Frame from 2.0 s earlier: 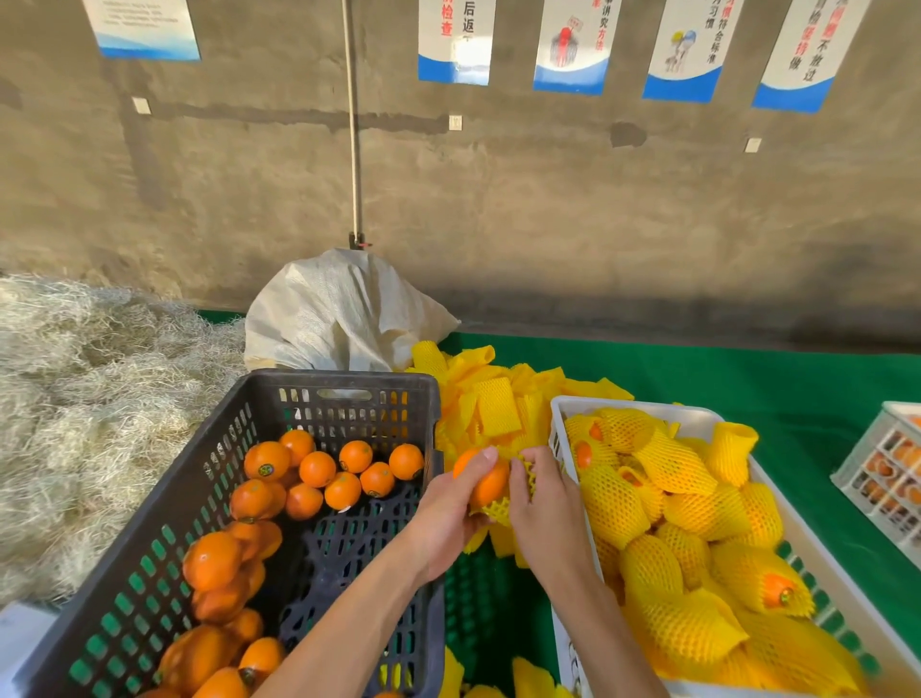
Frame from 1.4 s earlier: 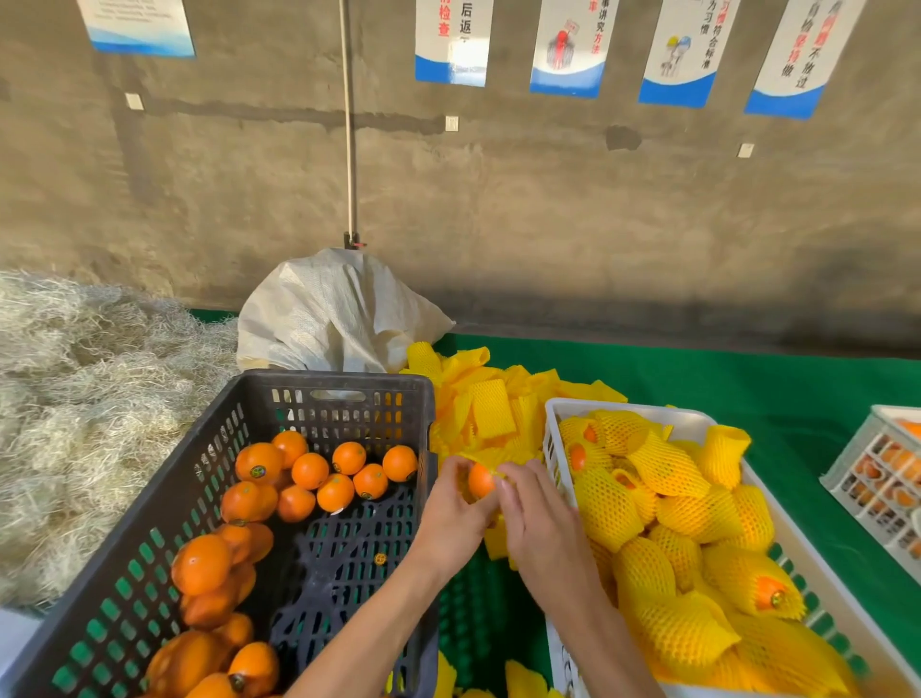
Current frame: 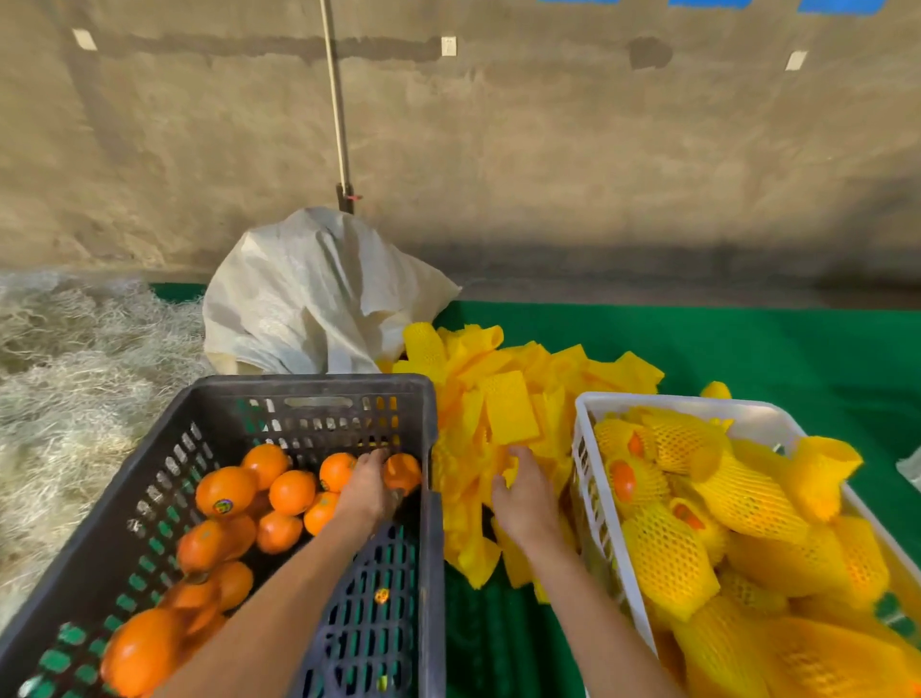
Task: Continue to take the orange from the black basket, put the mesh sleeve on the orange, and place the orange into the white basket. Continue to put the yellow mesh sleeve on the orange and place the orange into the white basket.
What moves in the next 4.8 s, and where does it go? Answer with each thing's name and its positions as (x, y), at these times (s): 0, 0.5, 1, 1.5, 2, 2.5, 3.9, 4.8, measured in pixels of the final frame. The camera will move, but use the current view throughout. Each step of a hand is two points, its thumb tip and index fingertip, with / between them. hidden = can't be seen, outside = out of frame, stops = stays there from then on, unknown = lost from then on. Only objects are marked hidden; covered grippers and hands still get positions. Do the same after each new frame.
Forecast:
orange: (401, 472) (400, 464) (422, 455) (472, 541) (476, 555) (478, 586) (491, 583) outside
yellow mesh sleeve: (508, 406) (502, 396) (473, 448) (523, 559) (522, 587) (509, 589) (492, 554) outside
left hand: (399, 490)/(388, 453) (416, 479)/(385, 448) (438, 456)/(430, 441) (458, 499)/(487, 489) (469, 506)/(487, 499) (510, 534)/(502, 589) (515, 542)/(469, 487) (579, 515)/(601, 504)
right hand: (500, 471)/(509, 444) (515, 413)/(524, 421) (480, 453)/(486, 456) (508, 536)/(506, 508) (523, 525)/(509, 515) (519, 551)/(515, 533) (545, 562)/(539, 530) (626, 508)/(608, 481)

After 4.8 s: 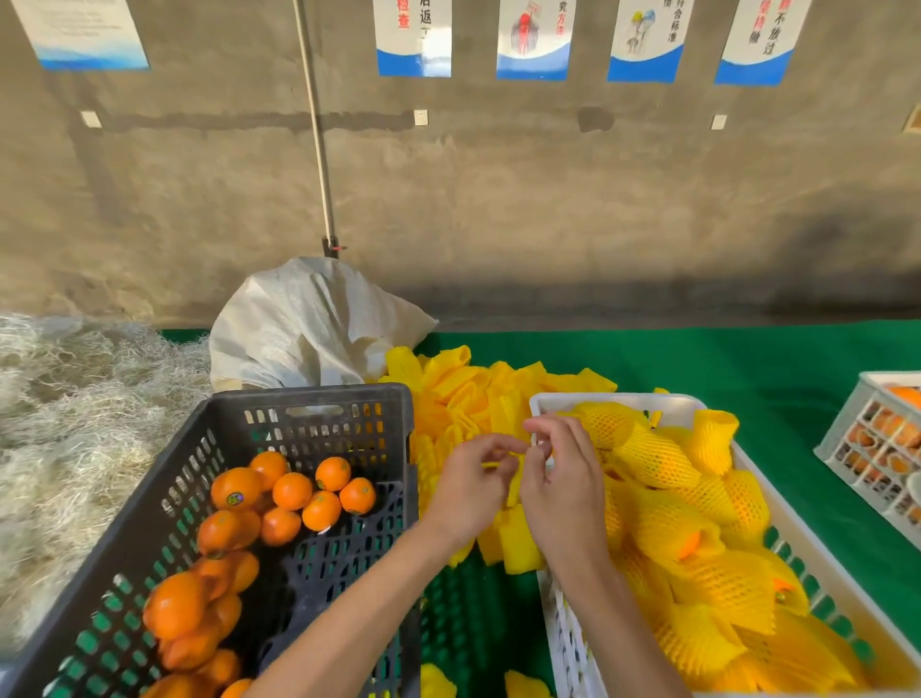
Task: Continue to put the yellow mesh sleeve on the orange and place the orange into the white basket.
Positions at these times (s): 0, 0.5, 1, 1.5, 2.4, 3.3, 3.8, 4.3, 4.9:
orange: (357, 495) (359, 489) (372, 485) (404, 429) (454, 478) (458, 483) (481, 495) hidden hidden
yellow mesh sleeve: hidden hidden (463, 477) (476, 431) (494, 475) (455, 467) (482, 489) hidden hidden
orange: (332, 474) (332, 474) (332, 474) (332, 474) (332, 474) (332, 474) (332, 474) (332, 474) (349, 571)
left hand: (513, 458)/(528, 449) (351, 489)/(351, 460) (371, 499)/(363, 460) (427, 430)/(417, 419) (457, 466)/(457, 472) (479, 482)/(436, 470) (485, 476)/(502, 466) (379, 459)/(388, 454) (350, 549)/(340, 551)
right hand: (540, 443)/(527, 426) (433, 485)/(467, 462) (444, 486)/(444, 476) (467, 426)/(472, 417) (489, 460)/(482, 450) (483, 480)/(482, 448) (457, 470)/(459, 463) (488, 460)/(483, 442) (444, 538)/(446, 516)

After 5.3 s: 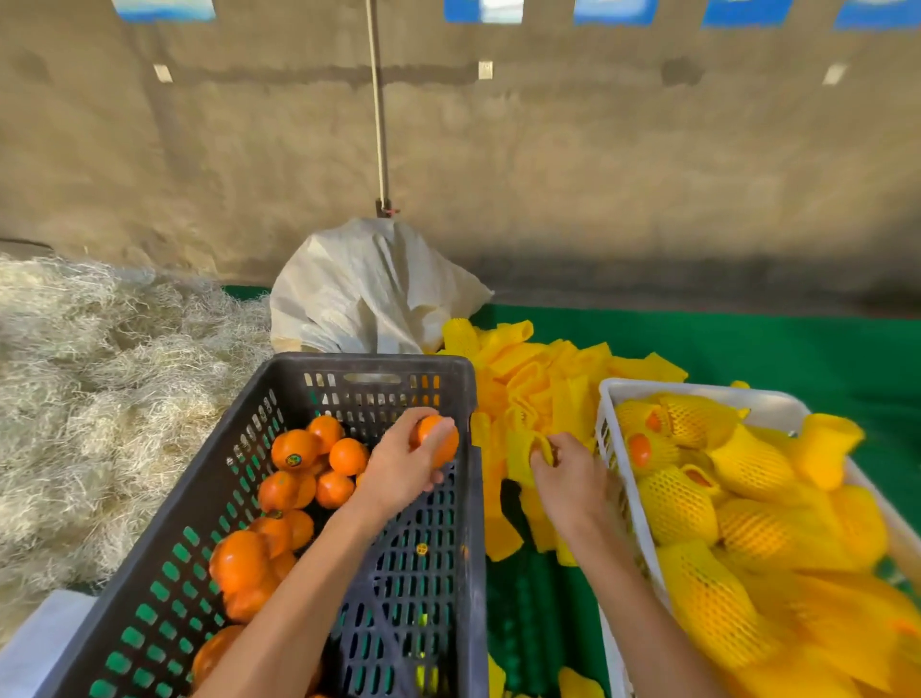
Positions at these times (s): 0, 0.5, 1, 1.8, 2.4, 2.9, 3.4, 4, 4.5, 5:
orange: (436, 439) (531, 487) (499, 493) (520, 504) (495, 497) (526, 495) (792, 500) hidden hidden hidden
yellow mesh sleeve: (535, 453) (564, 459) (543, 476) (531, 473) (502, 472) (527, 474) (813, 501) hidden hidden hidden
orange: (374, 479) (374, 479) (374, 479) (374, 479) (374, 479) (374, 479) (374, 479) (393, 463) (409, 449) (472, 424)
left hand: (448, 420)/(441, 415) (536, 476)/(541, 465) (508, 465)/(512, 491) (561, 530)/(514, 451) (538, 510)/(479, 464) (556, 495)/(512, 438) (689, 454)/(709, 475) (410, 447)/(402, 429) (421, 467)/(402, 426) (481, 412)/(491, 402)
right hand: (538, 444)/(541, 446) (567, 450)/(575, 426) (540, 466)/(535, 456) (558, 490)/(549, 466) (541, 515)/(538, 495) (569, 493)/(566, 481) (654, 460)/(653, 426) (511, 437)/(511, 425) (513, 426)/(511, 434) (500, 442)/(521, 440)

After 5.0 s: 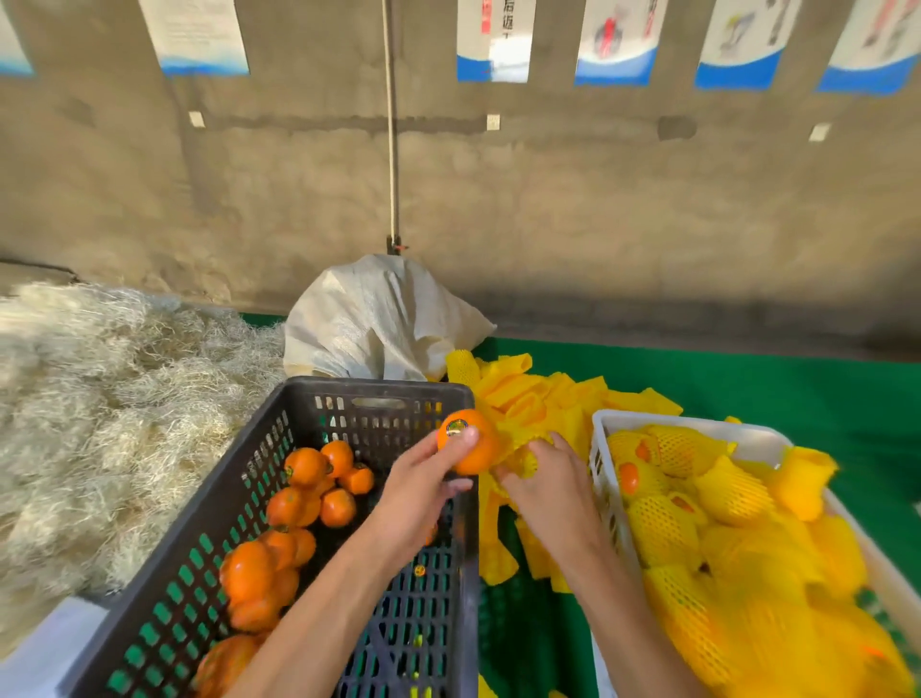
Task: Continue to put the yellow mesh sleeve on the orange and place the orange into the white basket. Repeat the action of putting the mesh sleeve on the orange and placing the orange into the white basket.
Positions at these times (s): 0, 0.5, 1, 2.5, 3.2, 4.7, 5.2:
orange: (468, 440) (501, 528) (529, 502) hidden hidden hidden hidden
yellow mesh sleeve: (518, 453) (525, 499) (537, 501) hidden hidden hidden hidden
orange: (429, 533) (429, 533) (429, 533) (407, 549) (508, 479) (526, 502) (546, 498)
yellow mesh sleeve: hidden hidden hidden (500, 565) (547, 486) (550, 493) (556, 488)
left hand: (476, 431)/(486, 424) (505, 488)/(508, 493) (530, 500)/(518, 509) (435, 553)/(396, 527) (530, 482)/(522, 480) (549, 510)/(553, 517) (578, 500)/(537, 461)
right hand: (494, 462)/(514, 462) (496, 541)/(501, 491) (543, 526)/(522, 449) (496, 567)/(496, 569) (562, 489)/(553, 481) (561, 527)/(573, 494) (599, 515)/(597, 498)

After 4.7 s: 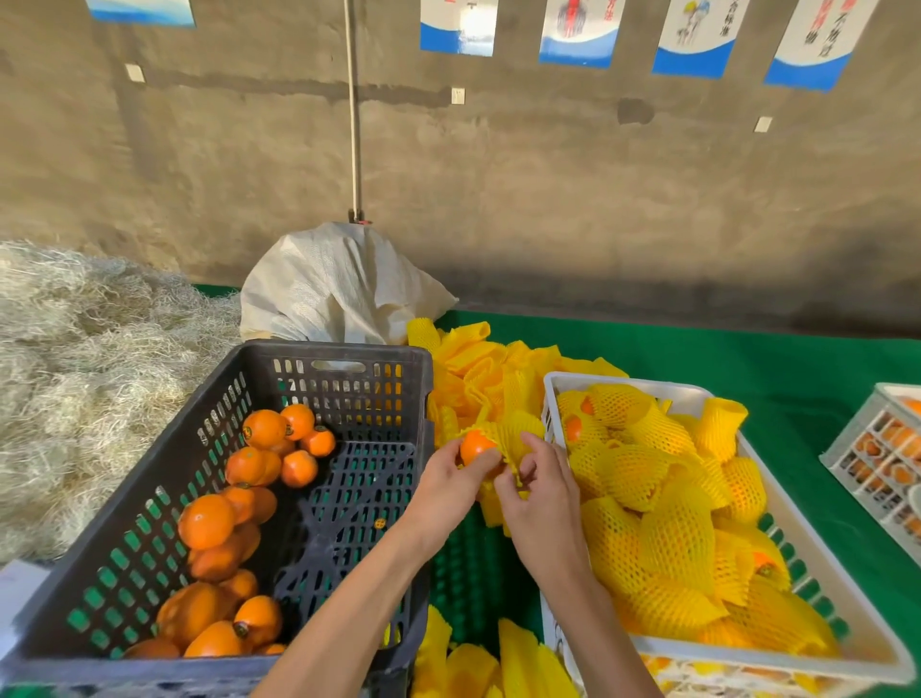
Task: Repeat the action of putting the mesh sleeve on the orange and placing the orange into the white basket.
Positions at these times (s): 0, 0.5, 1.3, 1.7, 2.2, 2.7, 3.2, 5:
orange: (478, 449) (497, 445) (680, 480) (774, 498) stops
yellow mesh sleeve: (501, 443) (506, 438) (534, 433) (774, 498) stops
orange: (298, 469) (298, 469) (298, 469) (298, 469) (293, 456) (337, 458) (457, 392) (435, 400)
left hand: (496, 450)/(499, 457) (521, 440)/(486, 408) (533, 422)/(551, 414) (353, 438)/(345, 417) (303, 473)/(318, 433) (330, 469)/(331, 437) (490, 406)/(450, 371) (457, 386)/(422, 359)
right hand: (506, 464)/(518, 435) (538, 450)/(539, 437) (559, 425)/(555, 419) (454, 456)/(465, 430) (448, 500)/(459, 487) (449, 599)/(478, 540) (500, 449)/(536, 404) (445, 445)/(450, 441)

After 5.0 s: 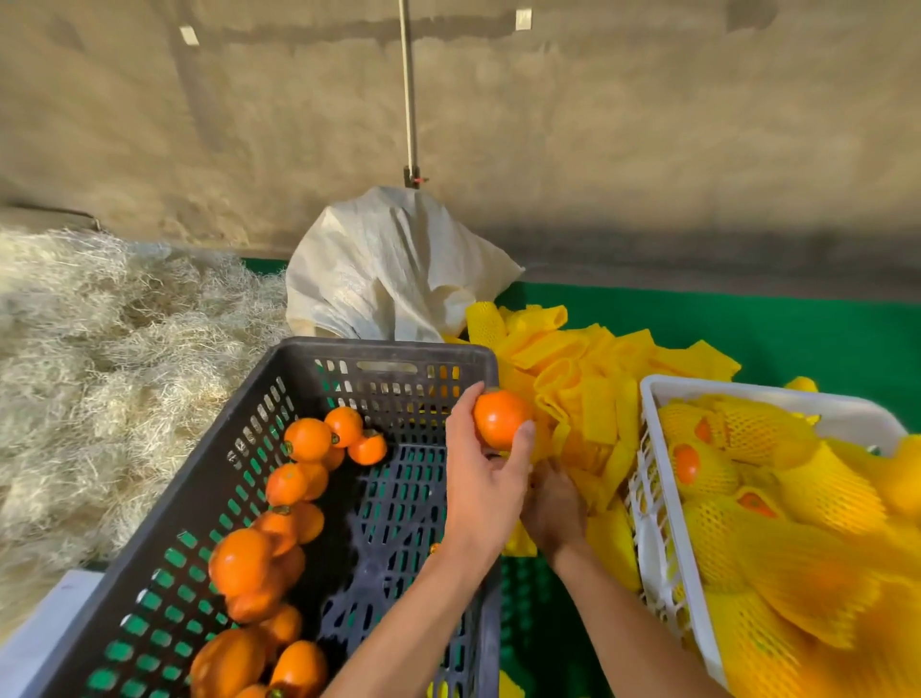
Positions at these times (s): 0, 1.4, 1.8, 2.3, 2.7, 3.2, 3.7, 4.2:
orange: (501, 419) (558, 456) (666, 457) (847, 433) (819, 415) stops
yellow mesh sleeve: (544, 458) (565, 439) (665, 456) (847, 426) (818, 415) stops
left hand: (533, 423)/(485, 381) (604, 501)/(558, 468) (615, 518)/(649, 471) (630, 513)/(651, 499) (573, 463)/(581, 453) (430, 552)/(420, 514) (368, 461)/(396, 422) (371, 449)/(393, 418)
right hand: (513, 471)/(519, 463) (599, 486)/(594, 479) (668, 464)/(688, 451) (880, 458)/outside (683, 449)/(684, 425) (573, 532)/(566, 483) (563, 494)/(552, 503) (542, 466)/(546, 477)

